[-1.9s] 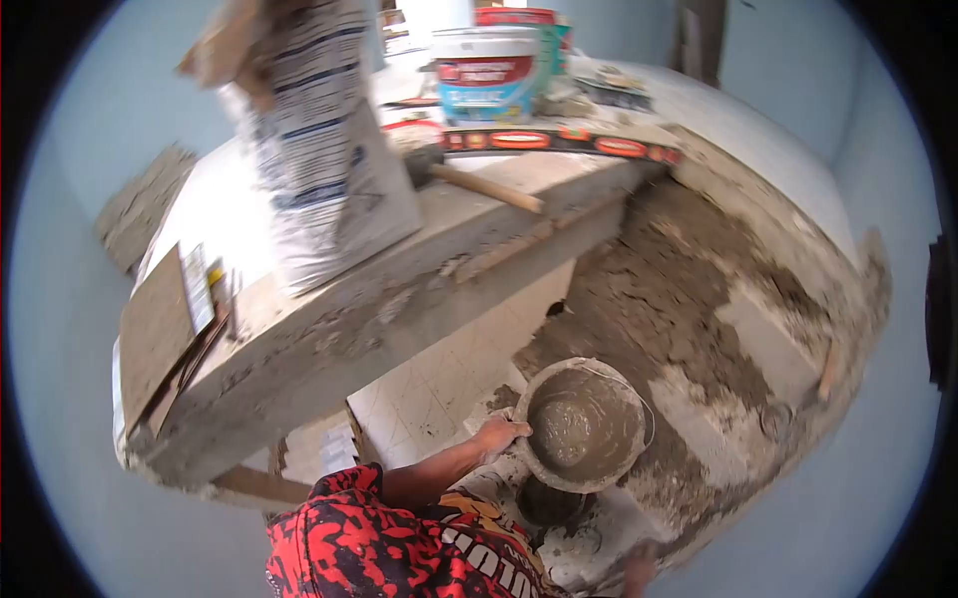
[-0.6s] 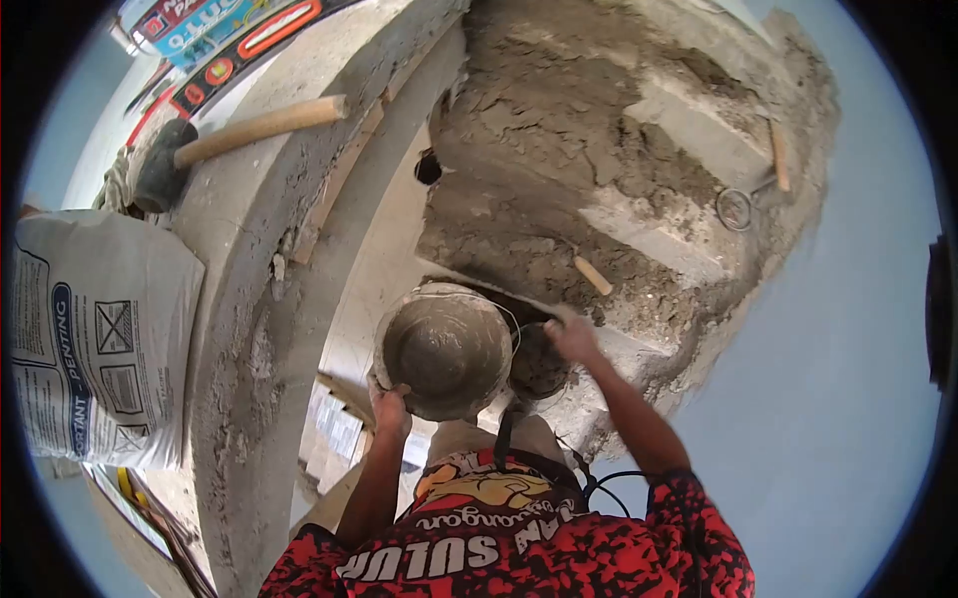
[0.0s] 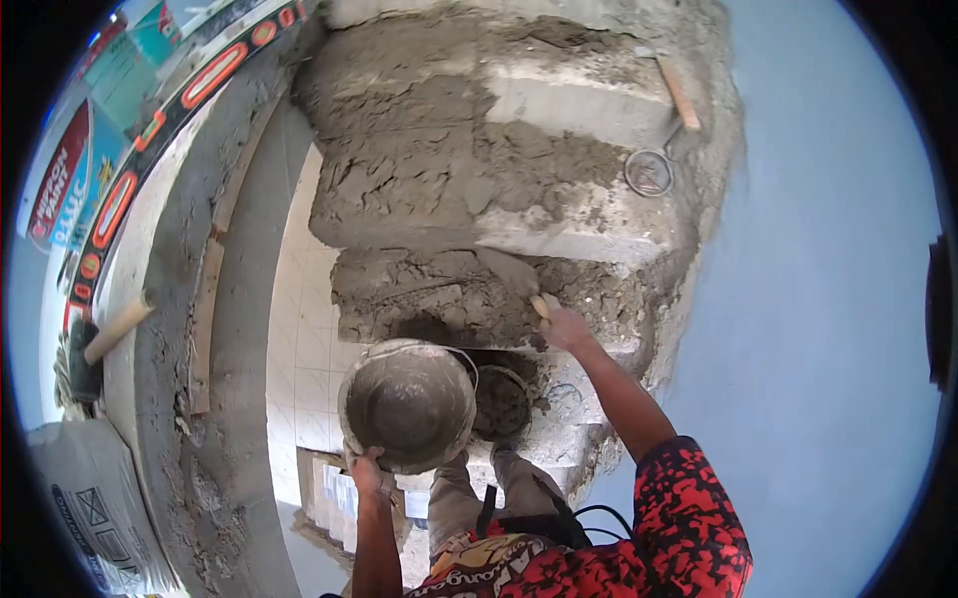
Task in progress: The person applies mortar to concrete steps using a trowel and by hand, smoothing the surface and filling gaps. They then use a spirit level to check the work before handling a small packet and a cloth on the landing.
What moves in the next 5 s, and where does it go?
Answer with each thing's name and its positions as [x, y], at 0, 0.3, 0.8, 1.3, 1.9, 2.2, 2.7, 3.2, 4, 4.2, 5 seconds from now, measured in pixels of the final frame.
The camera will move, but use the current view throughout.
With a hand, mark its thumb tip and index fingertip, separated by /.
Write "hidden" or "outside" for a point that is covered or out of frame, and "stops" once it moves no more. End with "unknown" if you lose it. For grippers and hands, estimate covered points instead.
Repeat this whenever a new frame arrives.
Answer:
large mortar-stained bucket with wire handle: [407, 405] [443, 376] [393, 406] [399, 370] [428, 328] [458, 345] [598, 299] stops
pointed trowel with wooden handle: [519, 284] [586, 369] [494, 367] [483, 308] [448, 329] [578, 346] [611, 401] [562, 357] [556, 310] [607, 307] [491, 356]
left hand: [383, 449]/[358, 422] [410, 416]/[394, 391] [373, 446]/[354, 425] [377, 407]/[361, 386] [405, 353]/[397, 339] [424, 375]/[422, 358] [571, 322]/[556, 310] [528, 291]/[508, 274] [567, 273]/[543, 248] [613, 273]/[588, 246] [464, 301]/[446, 275]
right hand: [546, 321]/[548, 297] [586, 405]/[589, 395] [503, 401]/[504, 395] [485, 320]/[487, 317] [482, 369]/[492, 361] [573, 394]/[579, 383] [605, 447]/[609, 438] [554, 395]/[564, 381] [555, 338]/[562, 324] [610, 338]/[621, 319] [493, 392]/[502, 385]

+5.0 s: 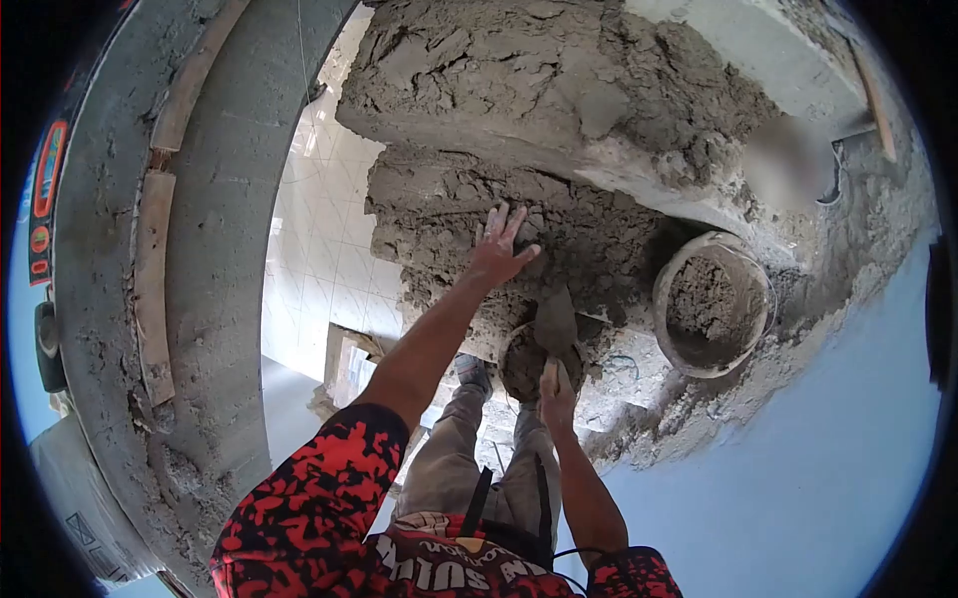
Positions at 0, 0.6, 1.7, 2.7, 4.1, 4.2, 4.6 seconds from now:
pointed trowel with wooden handle: [555, 333] [571, 305] [641, 288] [613, 282] [550, 260] [554, 268] [707, 364]
left hand: [538, 249]/[521, 208] [595, 261]/[575, 215] [497, 277]/[476, 258] [483, 299]/[476, 287] [573, 202]/[529, 175] [579, 211]/[534, 188] [735, 304]/[706, 261]
right hand: [545, 374]/[557, 362] [570, 345]/[577, 325] [597, 323]/[625, 310] [571, 307]/[597, 300] [549, 283]/[552, 278] [554, 294]/[559, 284] [684, 398]/[698, 374]

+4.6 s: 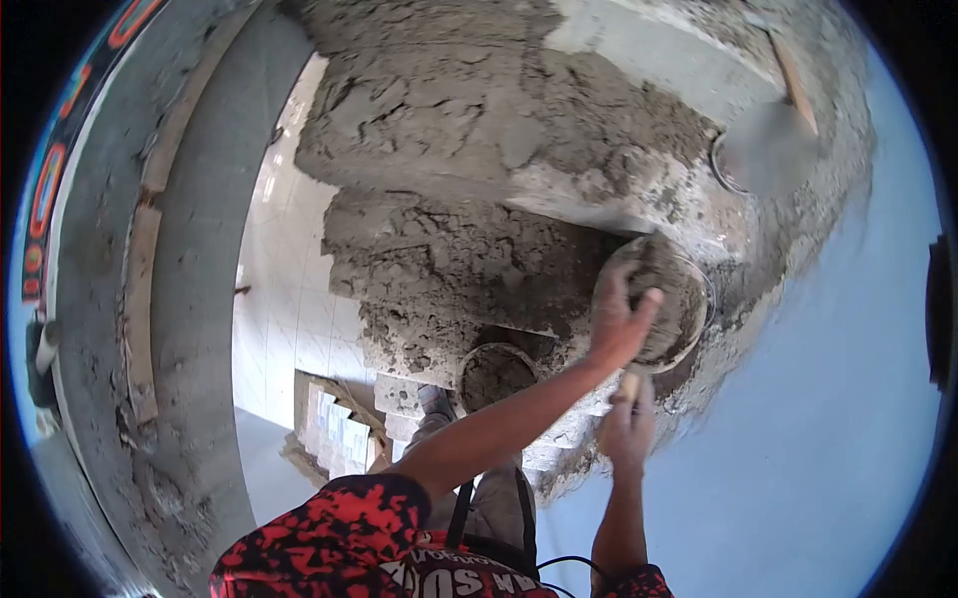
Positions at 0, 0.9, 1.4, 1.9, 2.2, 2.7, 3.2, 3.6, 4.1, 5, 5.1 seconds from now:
pointed trowel with wooden handle: [641, 353] [526, 282] [514, 277] [549, 299] [494, 297] [528, 308] [673, 354] [571, 300] [531, 286] [514, 299] [523, 289]
left hand: [655, 292]/[625, 260] [451, 334]/[436, 331] [428, 331]/[423, 326] [472, 262]/[449, 234] [498, 261]/[475, 226] [551, 269]/[519, 227] [639, 323]/[618, 281] [439, 336]/[434, 326] [409, 367]/[410, 360] [433, 326]/[438, 326] [438, 312]/[435, 311]
right hand: [622, 386]/[634, 364] [500, 325]/[517, 314] [491, 315]/[513, 298] [530, 334]/[535, 326] [495, 311]/[493, 311] [529, 330]/[523, 324] [659, 380]/[687, 362] [546, 342]/[568, 326] [492, 320]/[509, 303] [486, 334]/[500, 326] [504, 335]/[517, 321]

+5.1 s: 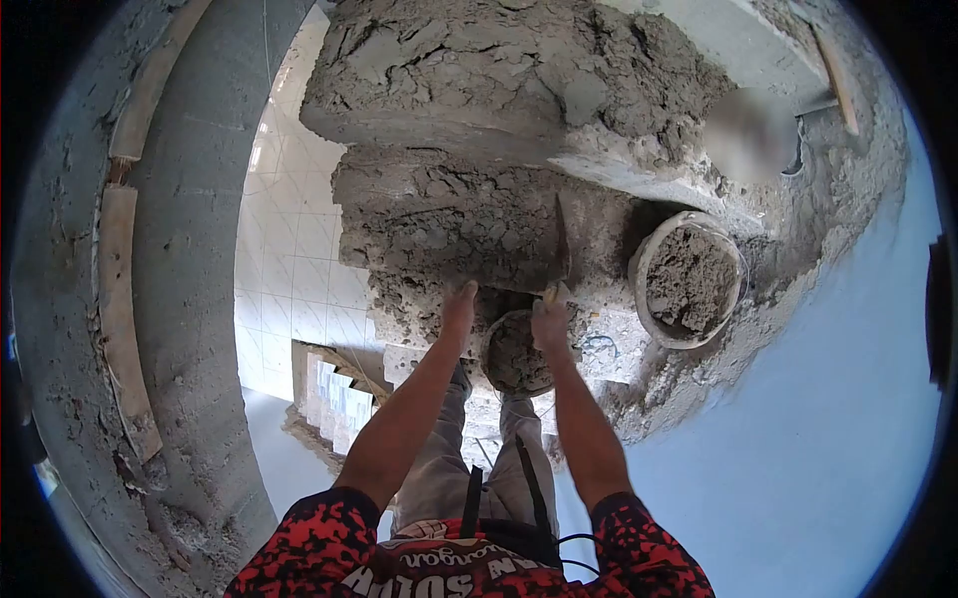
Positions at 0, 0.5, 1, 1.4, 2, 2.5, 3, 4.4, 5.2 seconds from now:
pointed trowel with wooden handle: [561, 256] [541, 291] [519, 262] [695, 355] [552, 301] [438, 312] [439, 285] [581, 323] [398, 234]
left hand: [470, 281]/[463, 280] [511, 245]/[486, 212] [533, 237]/[500, 201] [722, 313]/[702, 253] [423, 297]/[407, 289] [412, 234]/[383, 216] [434, 229]/[395, 221] [459, 301]/[445, 293] [365, 175]/[335, 163]
right hand: [542, 305]/[554, 290] [538, 324]/[533, 327] [515, 276]/[509, 275] [690, 374]/[683, 350] [563, 363]/[572, 349] [442, 337]/[442, 347] [443, 303]/[444, 301] [592, 385]/[596, 363] [395, 253]/[410, 248]

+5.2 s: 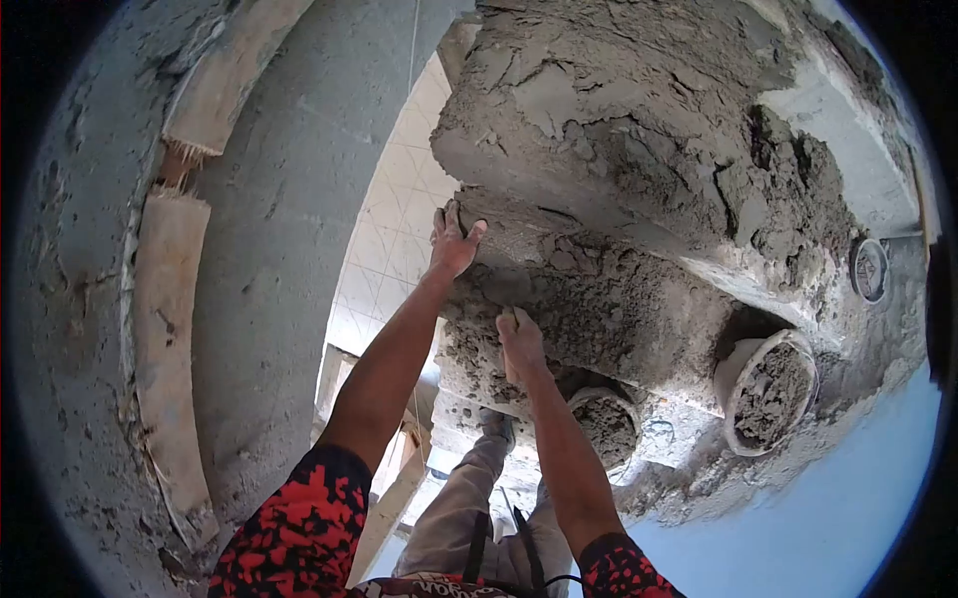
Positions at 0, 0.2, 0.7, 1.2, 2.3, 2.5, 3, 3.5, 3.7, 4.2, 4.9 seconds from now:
pointed trowel with wooden handle: [506, 298] [508, 302] [514, 283] [567, 361] [812, 515] [812, 500] [811, 476] [789, 450] [795, 493] [776, 457] [819, 505]
left hand: [484, 225]/[448, 200] [484, 217]/[447, 198] [487, 229]/[447, 220] [536, 307]/[493, 283] [768, 424]/[730, 403] unknown
right hand: [503, 320]/[513, 313] [506, 324]/[518, 317] [514, 308]/[524, 299] [568, 398]/[578, 378] [796, 564]/[799, 546] [782, 545]/[802, 522] [786, 521]/[802, 498] [784, 489]/[791, 465] [776, 537]/[788, 512] [757, 503]/[771, 477] [817, 539]/[823, 516]

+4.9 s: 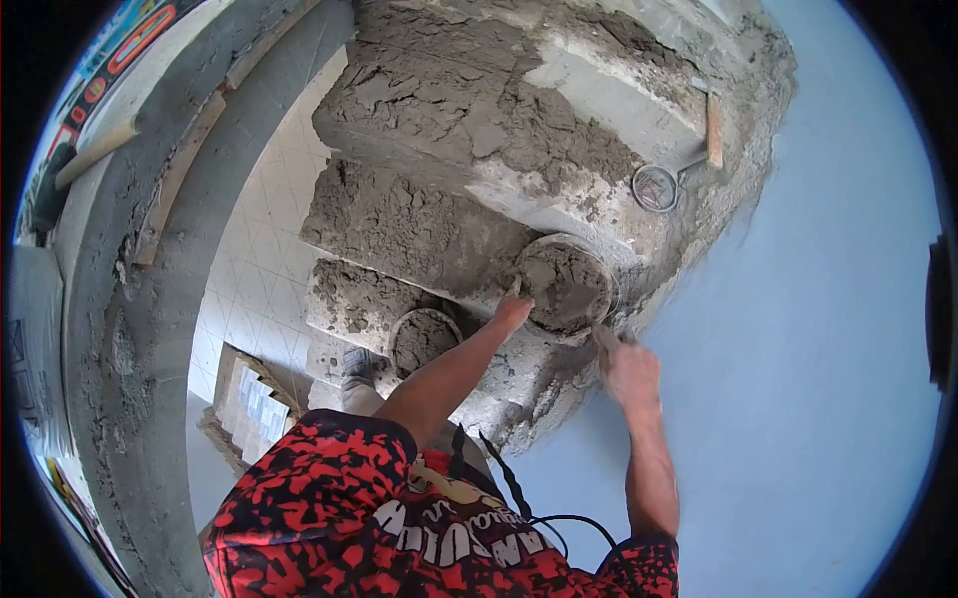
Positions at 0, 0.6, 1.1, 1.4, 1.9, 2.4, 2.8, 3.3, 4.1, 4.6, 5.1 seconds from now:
pointed trowel with wooden handle: [587, 315] [586, 312] [607, 318] [507, 314] [356, 275] [299, 203] [326, 205] [348, 207] [592, 302] [607, 321] [550, 318]
left hand: [536, 303]/[522, 297] [532, 294]/[522, 282] [471, 309]/[470, 298] [378, 349]/[378, 345] [298, 299]/[300, 297] [274, 345]/[280, 343] [263, 350]/[269, 347] [262, 371]/[267, 369] [324, 363]/[326, 355] [339, 381]/[340, 372] [344, 396]/[343, 388]
right hand: [609, 354]/[603, 331] [610, 336]/[604, 329] [607, 360]/[608, 354] [515, 372]/[520, 357] [358, 309]/[369, 301] [297, 225]/[301, 227] [320, 220]/[329, 215] [339, 223]/[351, 220] [593, 347]/[606, 326] [598, 360]/[614, 334] [536, 373]/[548, 358]

